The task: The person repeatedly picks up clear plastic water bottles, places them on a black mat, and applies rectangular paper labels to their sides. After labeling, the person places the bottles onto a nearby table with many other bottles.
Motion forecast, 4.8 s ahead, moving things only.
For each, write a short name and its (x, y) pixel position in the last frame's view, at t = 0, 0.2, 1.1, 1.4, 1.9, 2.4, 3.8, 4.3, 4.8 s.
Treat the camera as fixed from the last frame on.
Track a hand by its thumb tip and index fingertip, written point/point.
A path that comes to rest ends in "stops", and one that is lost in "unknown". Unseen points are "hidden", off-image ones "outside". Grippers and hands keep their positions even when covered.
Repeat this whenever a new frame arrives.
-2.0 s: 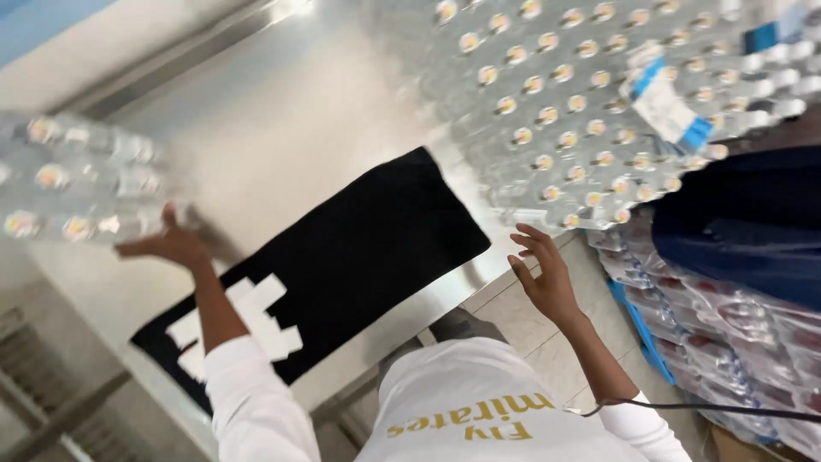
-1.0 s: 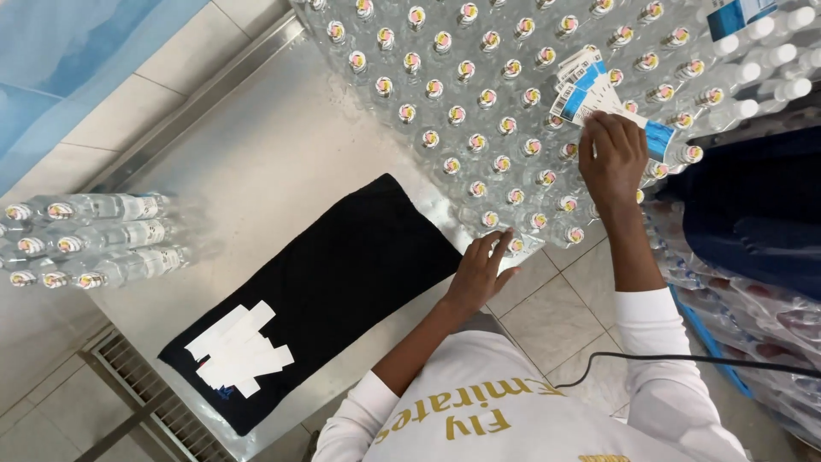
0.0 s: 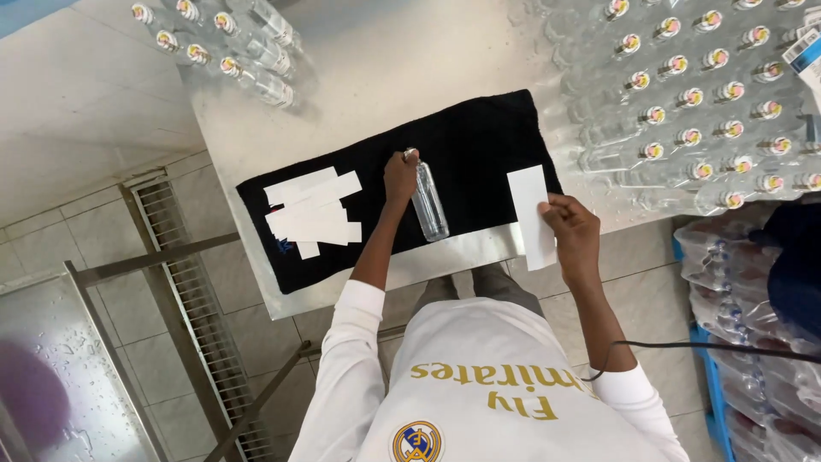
clear plastic water bottle: (427, 199) (424, 198) (402, 198) stops
blue and white bottle label: (531, 217) (510, 231) (440, 241) (450, 251) (431, 238) (435, 243) (403, 192) (399, 243) (423, 223)
white label backing paper: hidden hidden hidden hidden (470, 252) hidden (336, 220) stops
left hand: (416, 151)/(412, 160) (410, 155)/(399, 151) (437, 223)/(439, 211) (445, 229)/(446, 223) (410, 202)/(410, 191) (442, 222)/(430, 204) (347, 220)/(351, 210) (403, 232)/(408, 233) (417, 228)/(418, 227)
right hand: (543, 203)/(544, 199) (522, 214)/(524, 208) (439, 237)/(440, 216) (449, 232)/(455, 210) (492, 275)/(488, 268) (470, 223)/(467, 220) (459, 223)/(446, 224) (457, 240)/(456, 226) (457, 223)/(455, 229)

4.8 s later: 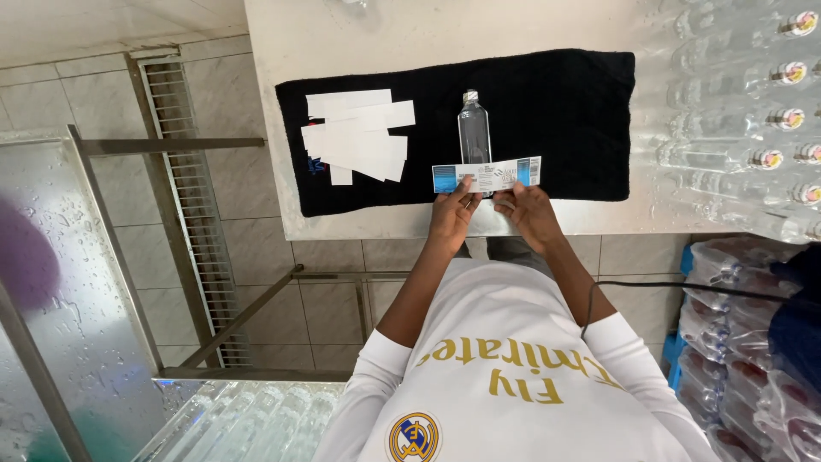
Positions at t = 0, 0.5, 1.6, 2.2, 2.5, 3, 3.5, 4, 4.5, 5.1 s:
clear plastic water bottle: (475, 139) (475, 139) (475, 139) (475, 139) (475, 141) (449, 164) (465, 178) (535, 173) (497, 214) (373, 83)
blue and white bottle label: (486, 175) (479, 176) (482, 176) (481, 174) (478, 170) (492, 174) (491, 199) (478, 159) (476, 186) (384, 91)
left hand: (469, 178)/(470, 178) (459, 181)/(455, 183) (461, 179)/(450, 182) (466, 171)/(452, 172) (468, 173)/(459, 172) (456, 135)/(432, 126) (489, 154)/(457, 136) (525, 196)/(509, 167) (507, 200)/(489, 151) (413, 88)/(380, 74)
right hand: (516, 183)/(509, 189) (496, 177)/(500, 181) (496, 177)/(501, 181) (492, 179)/(496, 178) (475, 173)/(504, 165) (482, 197)/(534, 148) (468, 213)/(495, 162) (518, 165)/(547, 131) (468, 214)/(509, 167) (520, 189)/(536, 160)

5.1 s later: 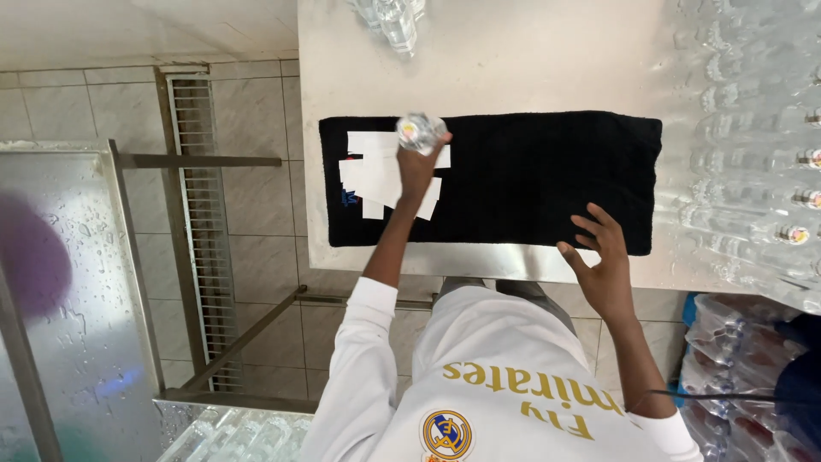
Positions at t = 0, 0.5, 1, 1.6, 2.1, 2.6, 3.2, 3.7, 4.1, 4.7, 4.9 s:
clear plastic water bottle: (421, 133) (327, 28) (349, 13) stops
clear plastic water bottle: (738, 221) (738, 221) (738, 221) (738, 221) (734, 218) (615, 221) (510, 188) (528, 189) stops
blue and white bottle label: (428, 140) (341, 41) hidden hidden hidden (361, 30) stops
blue and white bottle label: hidden hidden outside outside outside outside outside (710, 219) (609, 235) (582, 255) (572, 254)
left hand: (453, 138)/(421, 121) (361, 28)/(312, 25) (533, 127)/(537, 109) (776, 342)/(820, 305) (755, 244)/(774, 217) (615, 184)/(605, 163) (526, 135)/(513, 130) (655, 200)/(659, 181) (585, 218)/(578, 203) (558, 241)/(562, 229) (555, 245)/(556, 234)
right hand: (559, 246)/(576, 220) (622, 284)/(635, 265) (633, 237)/(625, 195) outside outside outside outside (731, 215)/(743, 204) (630, 236)/(633, 225) (562, 260)/(577, 238) (562, 263)/(570, 240)

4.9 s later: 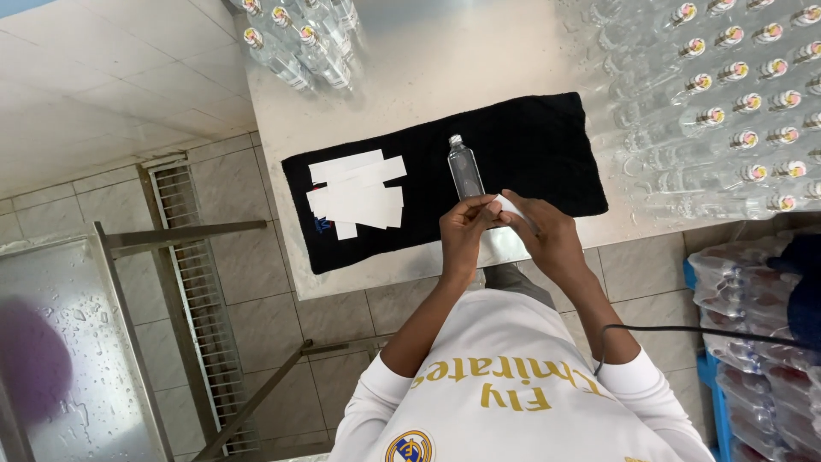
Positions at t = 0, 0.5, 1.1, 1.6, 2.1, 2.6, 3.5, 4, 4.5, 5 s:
blue and white bottle label: (509, 208) (514, 205) (513, 205) (523, 204) (532, 170) (551, 184) (542, 154) (467, 198) (478, 197) (475, 210)
white label backing paper: hidden hidden (534, 217) hidden hidden hidden (345, 196) (353, 198) stops
left hand: (495, 205)/(496, 198) (510, 205)/(509, 200) (466, 182)/(464, 183) (521, 195)/(520, 185) (523, 215)/(508, 182) (500, 202)/(507, 187) (345, 198)/(312, 197) (455, 203)/(455, 202) (466, 206)/(467, 212) (462, 218)/(462, 228)
right hand: (502, 217)/(503, 195) (522, 206)/(515, 193) (543, 228)/(540, 238) (529, 198)/(530, 193) (526, 195)/(523, 189) (511, 203)/(509, 198) (569, 174)/(564, 168) (515, 231)/(502, 233) (509, 205)/(500, 209) (494, 204)/(498, 206)

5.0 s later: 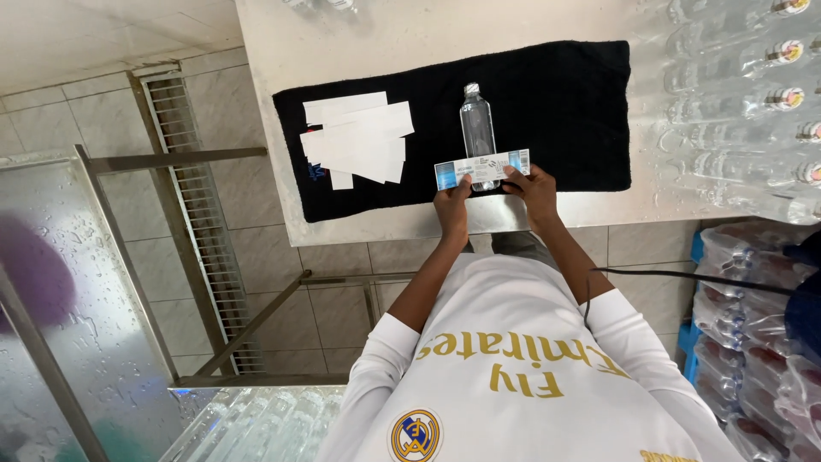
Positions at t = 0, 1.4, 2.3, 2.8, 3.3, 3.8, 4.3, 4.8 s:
clear plastic water bottle: (478, 135) (478, 135) (469, 133) (454, 167) (472, 165) (499, 156) (447, 180) (312, 47)
blue and white bottle label: (482, 168) (483, 168) (486, 163) (484, 179) (464, 177) (456, 138) (442, 165) (327, 57)
left hand: (467, 176)/(466, 185) (474, 172)/(465, 178) (449, 173)/(433, 160) (464, 144)/(431, 135) (522, 166)/(475, 130) (485, 169)/(457, 141) (471, 182)/(450, 139) (354, 53)/(309, 53)
right hand: (504, 165)/(508, 166) (502, 163)/(509, 167) (490, 178)/(522, 147) (471, 202)/(490, 162) (477, 202)/(499, 152) (474, 168)/(506, 123) (436, 199)/(454, 152) (522, 178)/(533, 151)

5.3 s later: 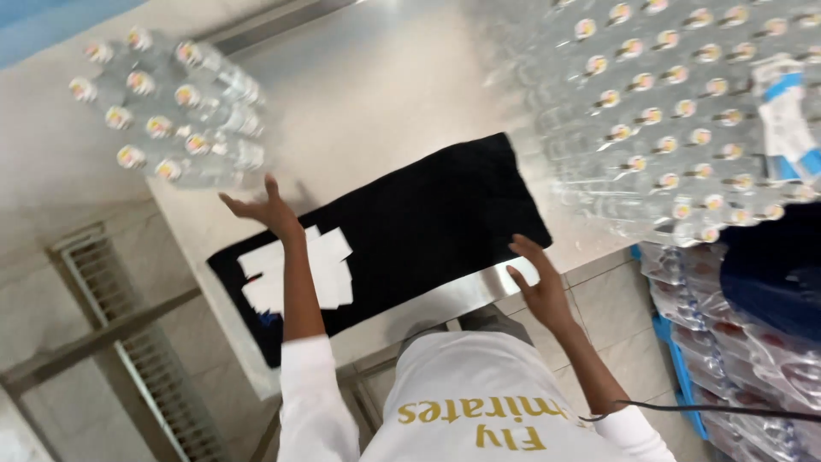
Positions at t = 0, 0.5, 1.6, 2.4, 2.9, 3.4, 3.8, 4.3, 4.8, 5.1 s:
clear plastic water bottle: (622, 184) (622, 184) (477, 251) (423, 262) stops
blue and white bottle label: (788, 122) (788, 122) (782, 102) (491, 267) (470, 295) (477, 296) (419, 291) (445, 314) (449, 314) (452, 314)
left hand: (273, 174)/(221, 195) (622, 283)/(616, 242) (457, 214)/(449, 212) (439, 242)/(444, 228) (450, 287)/(451, 272) (446, 291)/(444, 280) (402, 280)/(402, 263) (438, 303)/(429, 292) (456, 315)/(451, 288) (420, 290)/(427, 276)
right hand: (507, 268)/(510, 246) (711, 226)/(701, 158) (775, 123)/(775, 120) (501, 258)/(499, 242) (455, 294)/(457, 272) (487, 280)/(488, 276) (498, 310)/(495, 300) (466, 295)/(463, 291) (458, 305)/(455, 299) (455, 305)/(452, 299)

